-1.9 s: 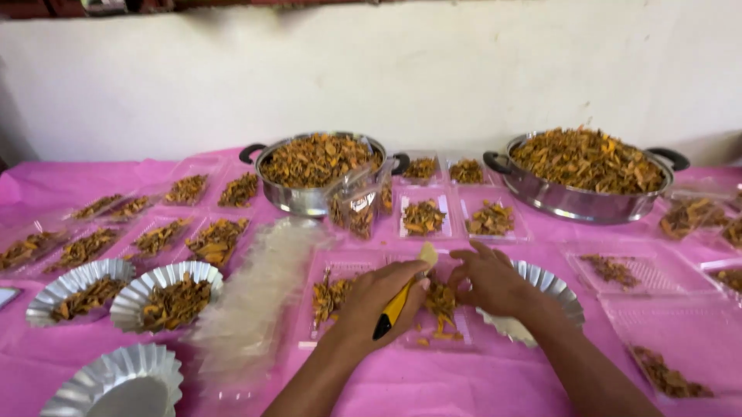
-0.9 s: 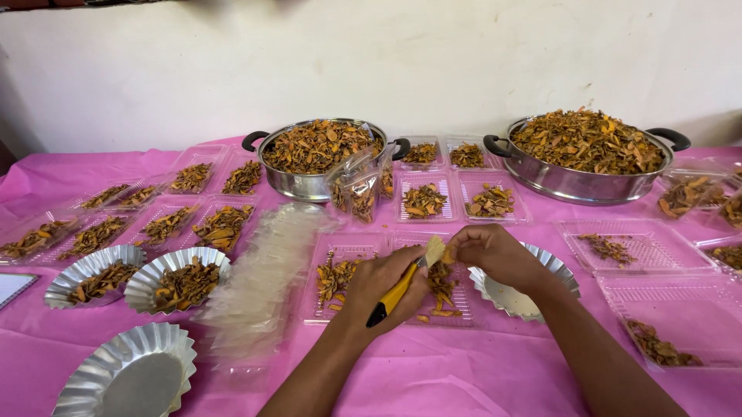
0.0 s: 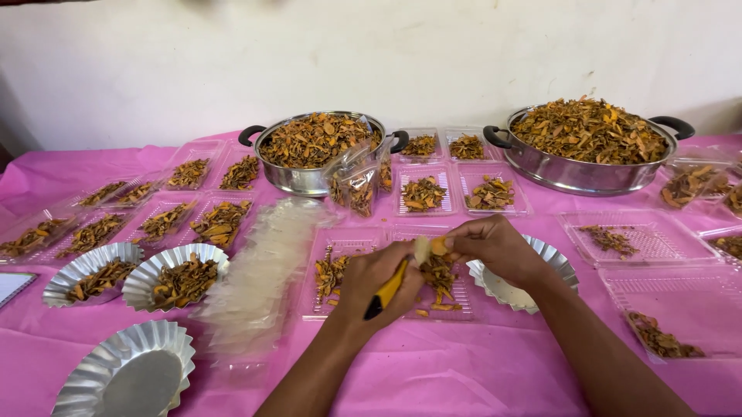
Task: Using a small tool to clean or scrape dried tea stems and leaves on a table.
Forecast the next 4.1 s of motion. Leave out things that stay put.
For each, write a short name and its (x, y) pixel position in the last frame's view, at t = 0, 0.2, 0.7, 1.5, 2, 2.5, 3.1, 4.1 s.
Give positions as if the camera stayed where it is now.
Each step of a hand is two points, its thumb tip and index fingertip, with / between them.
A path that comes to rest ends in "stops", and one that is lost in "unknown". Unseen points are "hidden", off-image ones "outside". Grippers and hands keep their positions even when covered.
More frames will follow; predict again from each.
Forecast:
dried orange-brown tea piece: (438, 246) (449, 246) (440, 240) (439, 243) (442, 232) (444, 228) (447, 229) (536, 291)
left hand: (408, 270)/(418, 260) (423, 277)/(429, 263) (421, 272)/(424, 259) (407, 256)/(414, 238) (426, 265)/(430, 248) (430, 269)/(435, 249) (412, 267)/(418, 250) (415, 271)/(421, 251)
right hand: (450, 244)/(439, 239) (450, 246)/(441, 240) (451, 243)/(445, 237) (451, 240)/(439, 234) (446, 246)/(438, 224) (449, 241)/(439, 215) (453, 238)/(439, 212) (505, 260)/(499, 236)

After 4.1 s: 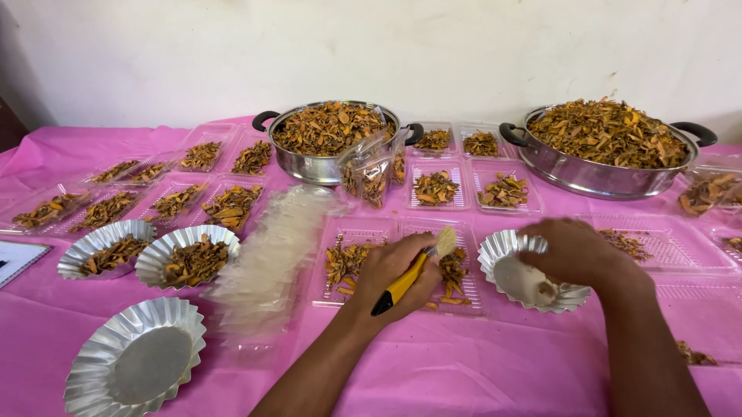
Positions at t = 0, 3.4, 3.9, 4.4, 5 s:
yellow-handled brush: (412, 272) (466, 218) (482, 220) (438, 238) (397, 230)
right hand: (518, 258)/(513, 234) (477, 219)/(486, 224) (484, 206)/(492, 219) (469, 219)/(479, 225) (483, 219)/(483, 217)

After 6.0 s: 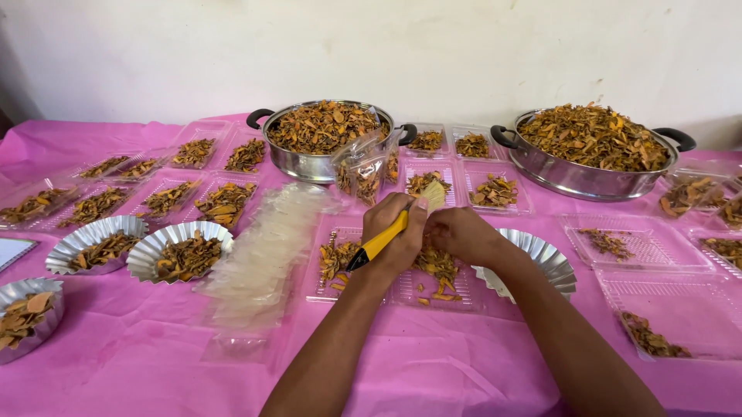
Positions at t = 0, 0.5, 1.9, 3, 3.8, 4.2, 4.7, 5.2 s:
left hand: (420, 197)/(421, 210) (420, 208)/(414, 227) (429, 214)/(427, 230) (424, 212)/(421, 220) (432, 217)/(414, 233) stops
right hand: (431, 242)/(430, 237) (445, 229)/(440, 228) (465, 215)/(460, 215) (465, 209)/(461, 210) (499, 242)/(506, 250) (452, 236)/(446, 234) (428, 260)/(443, 259) (427, 258)/(436, 257)

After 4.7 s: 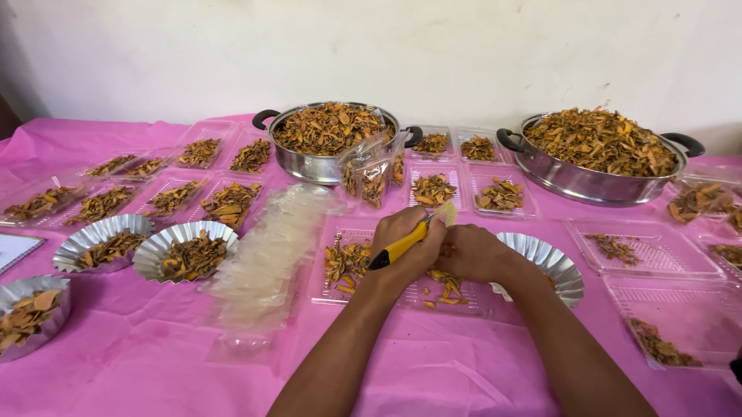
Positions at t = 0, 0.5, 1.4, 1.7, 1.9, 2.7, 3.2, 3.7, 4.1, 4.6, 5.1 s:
dried orange-brown tea piece: hidden hidden hidden hidden hidden (455, 210) (453, 211) (455, 205) (457, 205) (465, 197) (471, 198)
left hand: (438, 218)/(421, 238) (436, 219)/(418, 237) (430, 218)/(414, 236) (428, 217)/(414, 236) (431, 216)/(414, 235) (437, 219)/(424, 235) (436, 225)/(425, 232) (434, 220)/(437, 213) (446, 221)/(451, 210) (452, 231)/(454, 223) (443, 232)/(443, 235)
right hand: (433, 266)/(449, 265) (432, 264)/(441, 263) (452, 260)/(446, 256) (438, 278)/(432, 265) (435, 290)/(427, 284) (452, 221)/(450, 211) (452, 222)/(451, 217) (456, 217)/(451, 212) (458, 216)/(455, 211) (463, 210)/(462, 209) (468, 209)/(470, 204)

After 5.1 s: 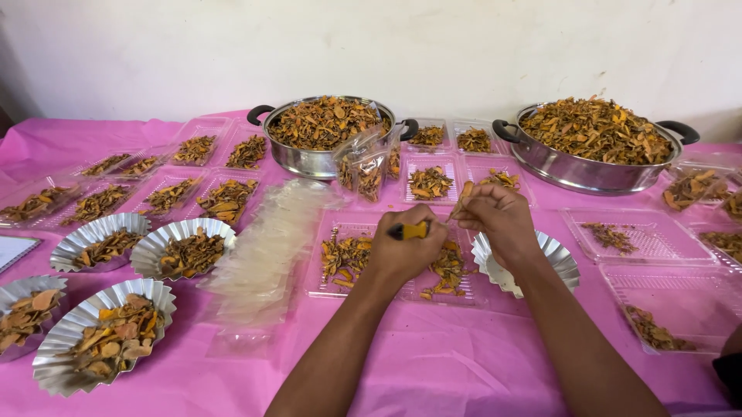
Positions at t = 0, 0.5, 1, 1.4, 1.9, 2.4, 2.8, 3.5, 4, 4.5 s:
yellow-handled brush: (417, 231) (400, 227) (411, 230) (416, 230) (411, 234) (418, 234) (417, 233) (419, 236) (405, 235) (401, 229)
dried orange-brown tea piece: (466, 191) (455, 199) (457, 196) (451, 205) (454, 205) (455, 202) (461, 197) (538, 276) hidden hidden
left hand: (438, 226)/(438, 229) (432, 214)/(437, 211) (439, 217)/(442, 217) (438, 223)/(438, 222) (444, 219)/(447, 215) (448, 218)/(452, 211) (447, 222)/(449, 220) (443, 228)/(444, 226) (431, 215)/(435, 207) (428, 206)/(430, 202)
right hand: (463, 202)/(465, 197) (455, 211)/(454, 198) (462, 201)/(452, 195) (456, 210)/(442, 205) (456, 214)/(439, 208) (458, 210)/(442, 205) (463, 199)/(453, 197) (502, 229)/(503, 227) (430, 246)/(436, 246) (422, 236)/(432, 232)

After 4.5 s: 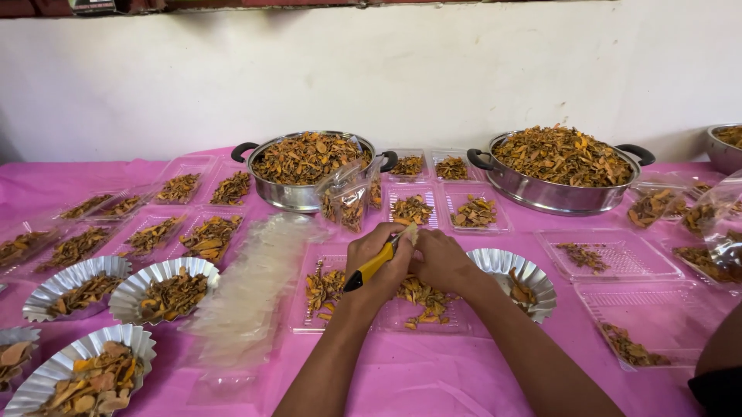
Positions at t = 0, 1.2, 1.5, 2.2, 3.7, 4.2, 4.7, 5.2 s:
yellow-handled brush: (380, 258) (385, 259) (392, 260) (392, 259) (384, 259) (397, 261) (386, 259) (385, 258)
dried orange-brown tea piece: hidden (430, 231) (432, 231) (428, 237) (435, 234) (433, 235) (430, 234) (515, 295)
left hand: (405, 235)/(407, 231) (411, 244)/(415, 248) (418, 248)/(420, 248) (419, 246)/(421, 248) (420, 242)/(425, 239) (419, 247)/(422, 247) (411, 241)/(415, 240) (407, 246)/(406, 252)
right hand: (404, 264)/(414, 259) (439, 236)/(437, 230) (441, 236)/(441, 229) (435, 236)/(431, 235) (441, 240)/(435, 225) (443, 240)/(427, 224) (437, 244)/(423, 227) (479, 260)/(481, 251)

